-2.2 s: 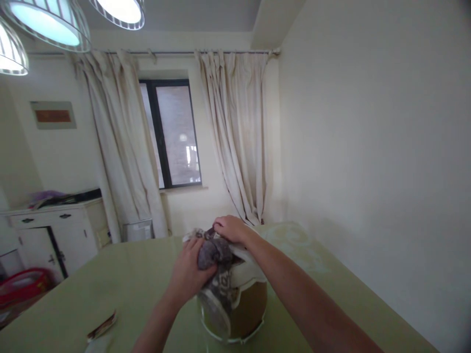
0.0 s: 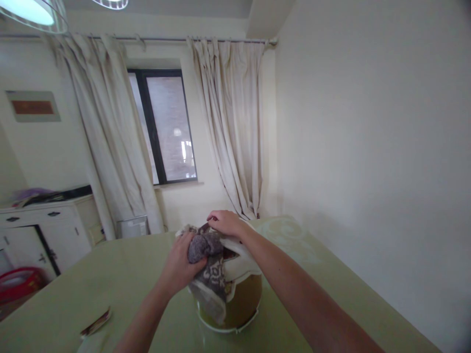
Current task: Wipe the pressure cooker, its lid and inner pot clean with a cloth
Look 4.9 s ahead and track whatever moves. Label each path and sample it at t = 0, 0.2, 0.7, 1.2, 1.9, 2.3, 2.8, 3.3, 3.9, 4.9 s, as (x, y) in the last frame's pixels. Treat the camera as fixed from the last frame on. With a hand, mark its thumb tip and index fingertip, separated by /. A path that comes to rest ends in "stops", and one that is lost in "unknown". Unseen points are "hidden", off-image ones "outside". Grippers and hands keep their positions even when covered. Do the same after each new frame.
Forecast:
gray patterned cloth: (208, 267) (222, 276) (232, 276) (236, 244) (237, 222) (241, 217) (256, 264) (230, 256) (223, 254) (217, 260)
left hand: (203, 256)/(202, 243) (211, 278)/(216, 258) (226, 280)/(228, 257) (234, 229)/(228, 222) (225, 215)/(227, 223) (224, 218)/(228, 216) (232, 216)/(232, 224) (231, 218)/(231, 222) (234, 225)/(234, 228) unknown
right hand: (210, 222)/(207, 222) (210, 222)/(207, 223) (207, 224)/(209, 224) (246, 202)/(241, 206) (235, 230)/(241, 218) (243, 220)/(243, 213) (255, 274)/(257, 256) (231, 276)/(230, 251) (222, 277)/(225, 248) (214, 280)/(215, 254)

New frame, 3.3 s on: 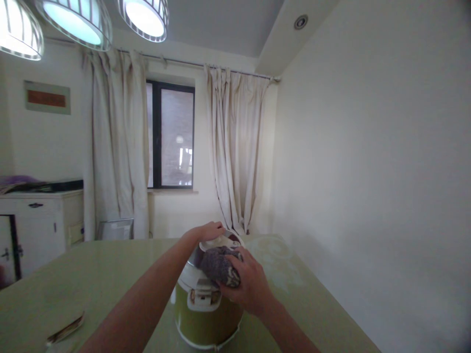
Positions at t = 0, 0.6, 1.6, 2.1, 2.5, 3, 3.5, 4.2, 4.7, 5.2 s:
gray patterned cloth: (220, 266) (213, 263) (207, 268) (199, 253) (180, 280) (200, 345) (257, 296) (219, 244) (233, 239) (213, 226)
right hand: (218, 286)/(220, 262) (210, 285)/(216, 258) (203, 287)/(206, 262) (161, 278)/(164, 259) (144, 301)/(153, 292) outside (253, 307)/(261, 289) (219, 246)/(225, 235) (230, 246)/(230, 230) (209, 233)/(212, 228)

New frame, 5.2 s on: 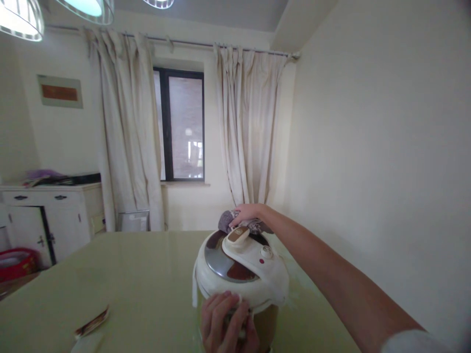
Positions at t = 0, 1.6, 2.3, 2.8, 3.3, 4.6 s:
gray patterned cloth: (234, 222) (275, 242) (275, 243) (260, 260) (267, 272) (224, 278)
left hand: (239, 311)/(247, 307) (247, 231)/(246, 232) (245, 229)/(243, 235) (252, 221)/(248, 237) (250, 235)/(246, 237) (250, 236)/(246, 235)
right hand: (230, 229)/(232, 224) (273, 243)/(269, 241) (271, 240)/(269, 239) (244, 280)/(248, 260) (251, 298)/(254, 276) (187, 318)/(192, 284)

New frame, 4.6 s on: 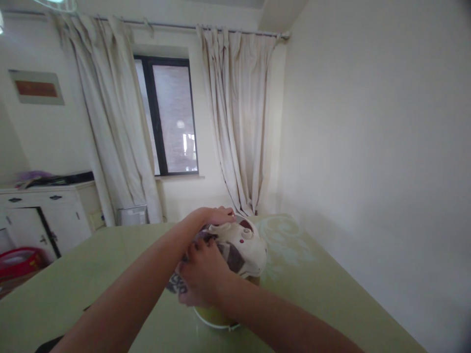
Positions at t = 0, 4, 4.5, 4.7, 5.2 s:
gray patterned cloth: (210, 257) (175, 262) (176, 274) (198, 303) (231, 297)
left hand: (236, 220)/(234, 220) (165, 255)/(166, 250) (176, 266)/(174, 266) (195, 302)/(191, 297) (238, 302)/(242, 292)
right hand: (177, 289)/(181, 263) (197, 214)/(208, 214) (201, 216)/(208, 220) (196, 224)/(208, 219) (195, 224)/(208, 220)

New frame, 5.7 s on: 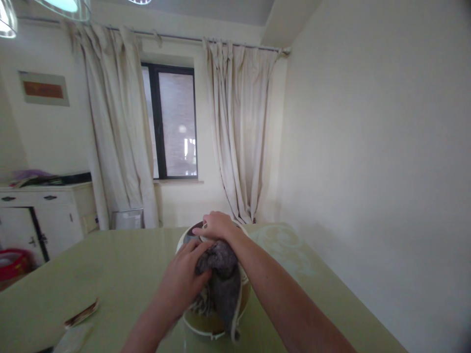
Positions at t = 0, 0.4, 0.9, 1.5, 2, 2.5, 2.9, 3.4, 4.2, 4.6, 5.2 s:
gray patterned cloth: (222, 277) (214, 275) (211, 285) (213, 253) (215, 283) (200, 310) (185, 250) (202, 278) (183, 242) (198, 281) (182, 255)
left hand: (201, 265)/(214, 242) (210, 267)/(212, 242) (214, 286)/(226, 274) (222, 254)/(220, 241) (235, 299)/(232, 274) (186, 310)/(194, 293) (185, 244)/(184, 236) (194, 275)/(198, 259) (186, 235)/(185, 232) (192, 278)/(194, 270) (182, 252)/(177, 246)
right hand: (194, 230)/(204, 226) (195, 229)/(199, 228) (199, 231)/(200, 229) (203, 227)/(198, 232) (199, 232)/(199, 231) (199, 233)/(198, 229) (200, 231)/(199, 228) (201, 223)/(198, 227) stops

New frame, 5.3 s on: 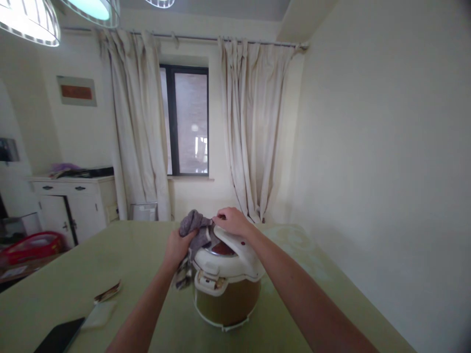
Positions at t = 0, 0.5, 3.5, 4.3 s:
gray patterned cloth: (194, 237) (222, 282) (199, 301) (211, 240)
left hand: (199, 229)/(196, 230) (216, 286)/(220, 274) (193, 291)/(190, 286) (207, 244)/(208, 236)
right hand: (213, 218)/(216, 223) (213, 218)/(217, 224) (212, 218)/(217, 225) (221, 203)/(216, 210)

